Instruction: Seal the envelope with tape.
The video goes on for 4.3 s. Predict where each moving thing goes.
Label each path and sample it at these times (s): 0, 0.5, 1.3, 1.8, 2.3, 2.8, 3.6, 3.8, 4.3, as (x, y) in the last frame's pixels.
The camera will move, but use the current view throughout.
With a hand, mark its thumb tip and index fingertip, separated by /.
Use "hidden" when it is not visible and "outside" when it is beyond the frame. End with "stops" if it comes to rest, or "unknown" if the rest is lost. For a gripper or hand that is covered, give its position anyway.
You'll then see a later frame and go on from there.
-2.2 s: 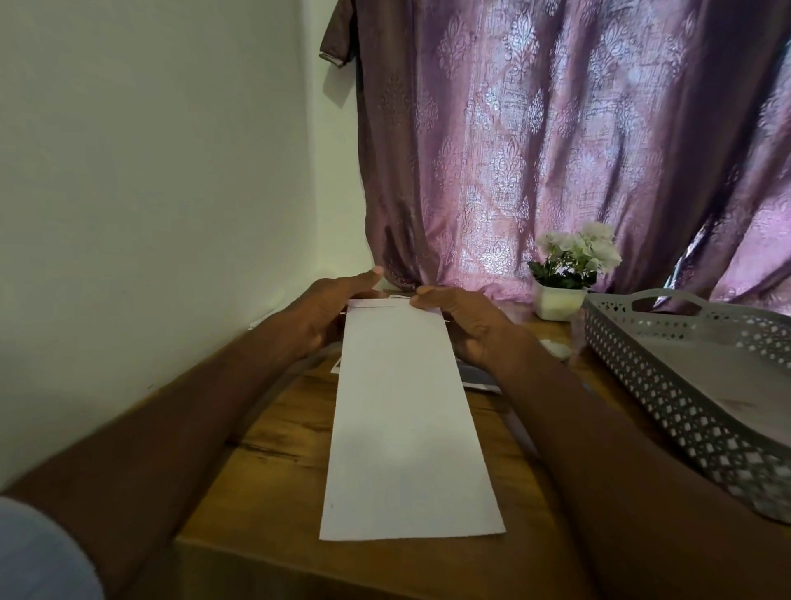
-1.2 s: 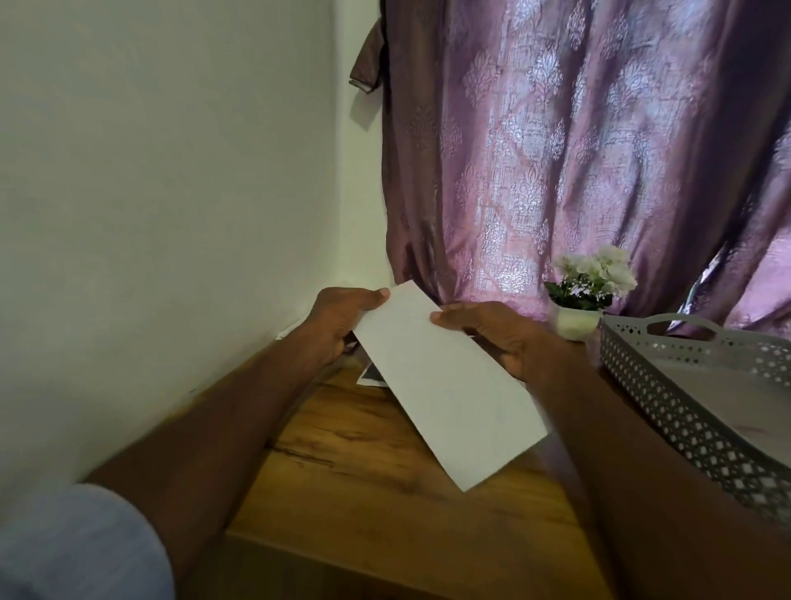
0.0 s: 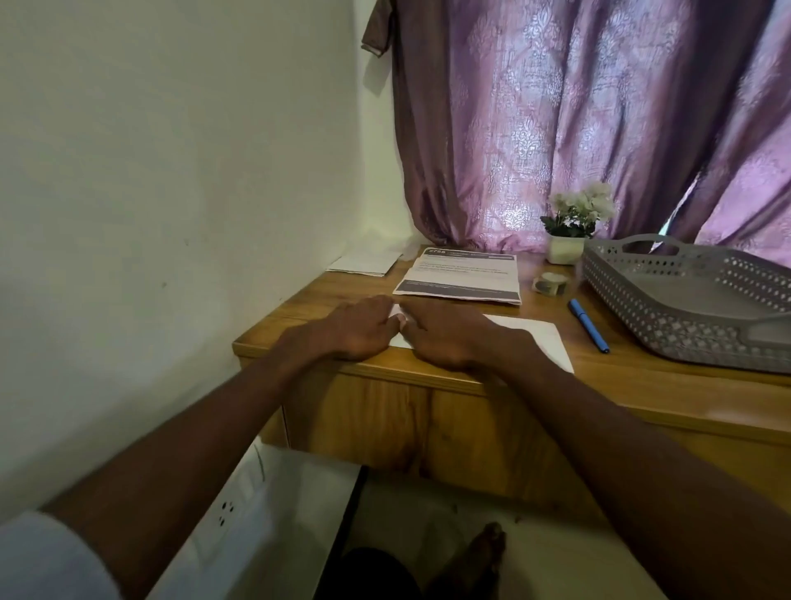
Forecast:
white envelope: (488, 336) (445, 333) (452, 331) stops
small tape roll: (550, 285) (550, 285) (550, 285) (548, 281) (546, 277) (545, 274) (525, 254) (515, 255) (519, 259)
left hand: (402, 311)/(399, 305) (399, 316)/(393, 300) (394, 311)/(386, 264) (489, 257)/(491, 240) (507, 255)/(509, 239) (495, 257)/(503, 247) (501, 249)/(508, 237) (491, 237)/(506, 232) (486, 232)/(492, 234)
right hand: (397, 316)/(397, 303) (491, 331)/(499, 312) (506, 316)/(519, 312) (532, 267)/(538, 255) (534, 280)/(544, 260) (533, 279)/(541, 255) (528, 268)/(536, 211) (525, 272)/(522, 218) (524, 269)/(524, 232)

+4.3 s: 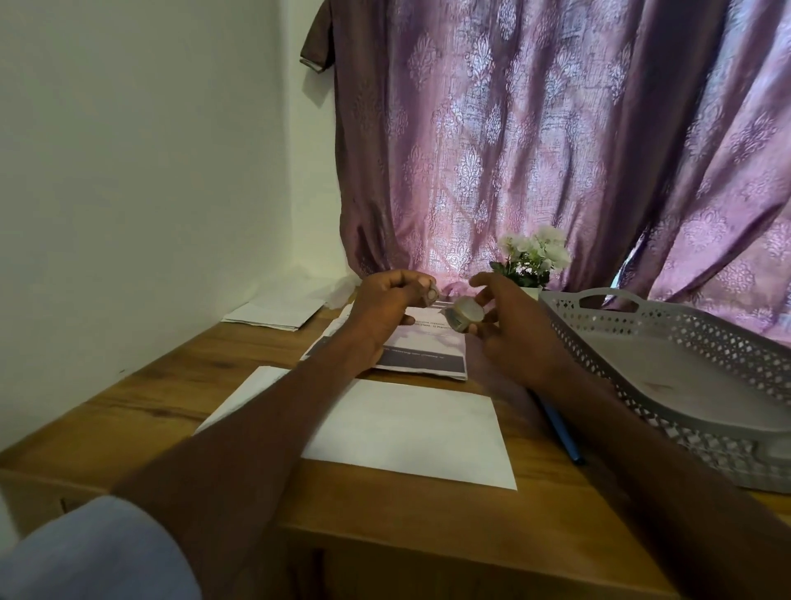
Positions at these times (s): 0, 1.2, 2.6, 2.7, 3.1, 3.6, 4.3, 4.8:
small tape roll: (463, 314) (489, 348) stops
small stamp sticker: (430, 297) (457, 302) (459, 301) (459, 300) (457, 296) (461, 296) (459, 298) (461, 282)
left hand: (425, 277)/(432, 280) (453, 285)/(452, 287) (455, 281)/(450, 293) (454, 281)/(441, 295) (454, 282)/(452, 283) (457, 281)/(452, 282) (455, 283)/(452, 286) (454, 282)/(453, 280)
right hand: (470, 326)/(470, 279) (470, 277)/(468, 295) (467, 284)/(462, 296) (466, 282)/(460, 296) (463, 284)/(468, 286) (464, 290)/(464, 291) (465, 285)/(461, 294) (467, 288)/(465, 287)

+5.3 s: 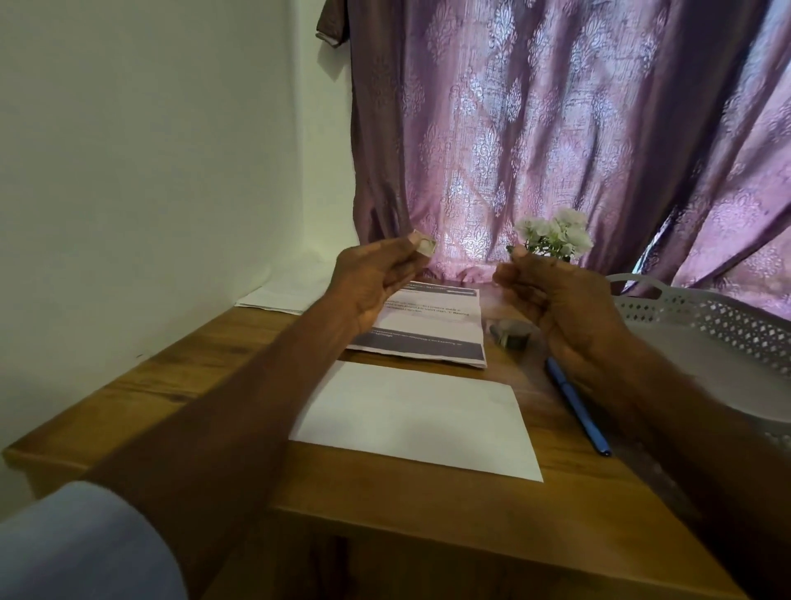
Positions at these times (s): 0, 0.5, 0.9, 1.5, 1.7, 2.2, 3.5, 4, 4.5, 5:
small stamp sticker: (425, 247) (479, 268) (477, 277) hidden hidden hidden (504, 375) (503, 410) (514, 441) (516, 454)
left hand: (416, 240)/(418, 241) (462, 271)/(461, 268) (472, 271)/(464, 277) (455, 264)/(453, 271) (467, 288)/(465, 305) (477, 333)/(472, 330) (487, 360)/(490, 369) (483, 388)/(489, 392) (482, 375)/(474, 369) (493, 403)/(489, 394)
right hand: (516, 250)/(510, 261) (478, 273)/(474, 282) (481, 282)/(480, 289) (543, 277)/(536, 262) (594, 280)/(588, 278) (524, 309)/(502, 298) (511, 378)/(508, 378) (509, 392)/(497, 377) (519, 419)/(515, 416) (519, 449)/(505, 422)

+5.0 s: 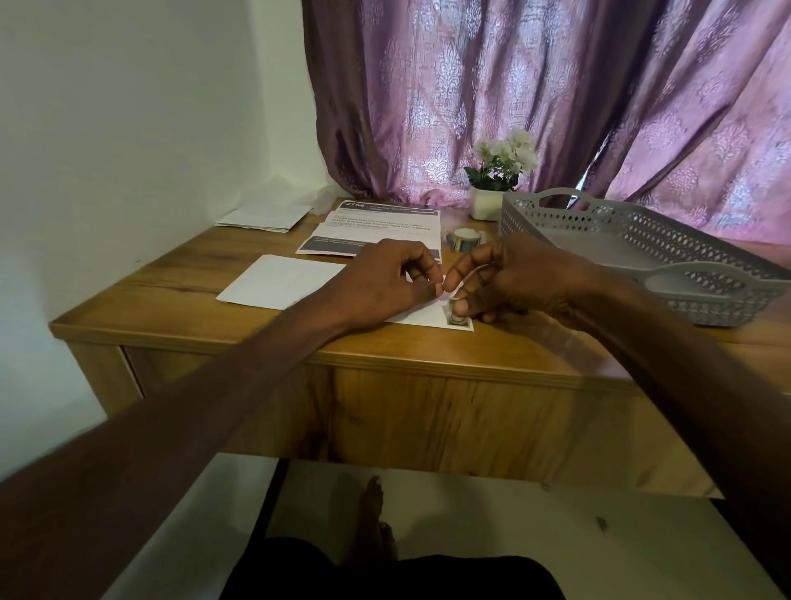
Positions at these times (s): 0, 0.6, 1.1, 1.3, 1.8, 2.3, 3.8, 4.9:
white envelope: (355, 292) (355, 292) (355, 292) (355, 292) (355, 292) (355, 292) (357, 294) (377, 185)
small stamp sticker: (457, 315) (455, 318) (458, 321) (457, 320) (457, 320) (457, 320) hidden (462, 283)
left hand: (442, 285)/(440, 280) (440, 291)/(440, 285) (454, 305)/(443, 291) (453, 303)/(444, 293) (449, 300)/(445, 295) (442, 293)/(443, 292) (275, 266)/(226, 272) (253, 136)/(248, 135)
right hand: (459, 311)/(450, 294) (452, 318)/(452, 299) (454, 328)/(464, 299) (443, 313)/(460, 299) (454, 303)/(460, 296) (460, 314)/(464, 299) (449, 291)/(460, 287) (444, 173)/(443, 165)

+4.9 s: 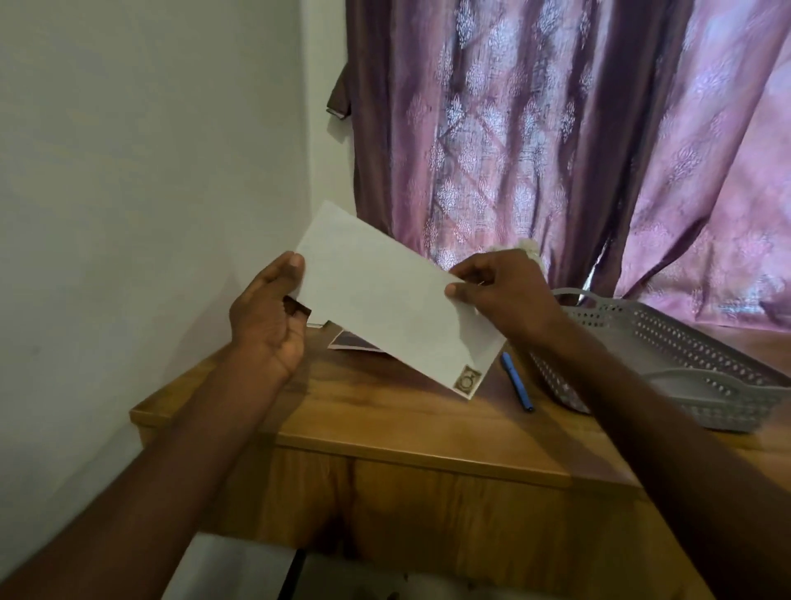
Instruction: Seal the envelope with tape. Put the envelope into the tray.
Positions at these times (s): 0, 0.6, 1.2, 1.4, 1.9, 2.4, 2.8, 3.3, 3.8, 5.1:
white envelope: (395, 299) (545, 223) (599, 254) (592, 271) (579, 336) (574, 359) stops
small stamp sticker: (467, 380) (617, 295) (654, 334) (622, 351) (562, 388) hidden hidden hidden hidden hidden
printed paper sheet with dark bands: (356, 340) (356, 340) (356, 340) (356, 340) (356, 340) (356, 340) (356, 340) (356, 340) (356, 340) (382, 321)
left hand: (303, 264)/(299, 260) (461, 207)/(461, 191) (520, 215)/(505, 213) (518, 220)/(508, 227) (541, 277)/(527, 272) (520, 277)/(523, 280) (524, 305)/(518, 311) (525, 297)/(520, 307) (393, 275)/(388, 288) (358, 293)/(347, 300)
right hand: (450, 288)/(449, 281) (604, 211)/(602, 204) (651, 248)/(650, 241) (638, 274)/(641, 269) (626, 350)/(624, 347) (603, 368)/(605, 349) (589, 373)/(582, 351) (587, 374)/(581, 342) (444, 281)/(446, 286) (385, 335)/(395, 334)

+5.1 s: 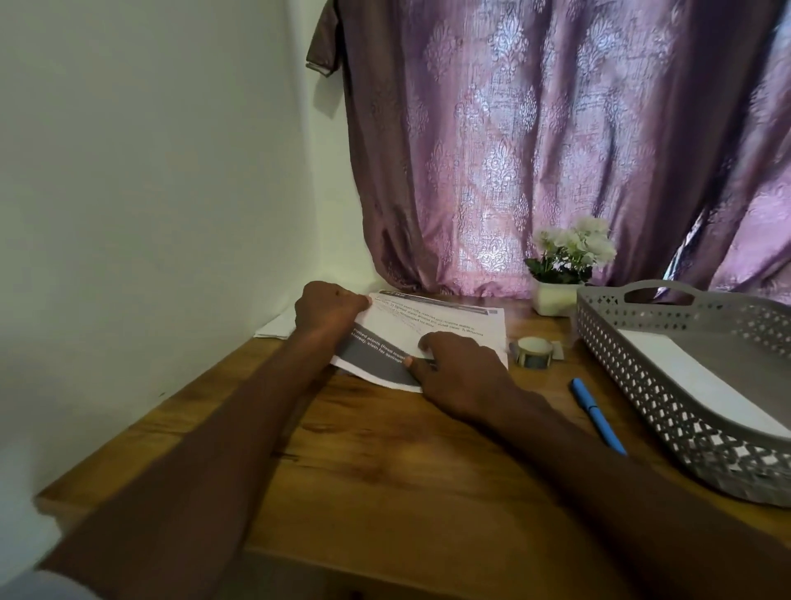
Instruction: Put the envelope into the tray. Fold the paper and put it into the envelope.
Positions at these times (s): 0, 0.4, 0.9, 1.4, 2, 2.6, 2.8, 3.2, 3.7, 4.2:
printed paper sheet with dark bands: (402, 336) (400, 322) (370, 310) (417, 305) (410, 335) (417, 345) (423, 348) (421, 347) (420, 334) (425, 329)
left hand: (370, 298)/(356, 306) (381, 279)/(376, 292) (329, 284)/(337, 275) (357, 289)/(373, 279) (341, 251)/(359, 266) (360, 261)/(369, 285) (365, 275)/(366, 286) (377, 277)/(381, 288) (374, 285)/(375, 284) (353, 285)/(354, 276)
right hand: (406, 355)/(419, 350) (397, 362)/(409, 337) (417, 327)/(450, 310) (494, 257)/(510, 265) (500, 301)/(485, 283) (487, 288)/(490, 278) (464, 300)/(472, 289) (462, 305)/(470, 291) (467, 300)/(477, 293) (491, 297)/(490, 287)

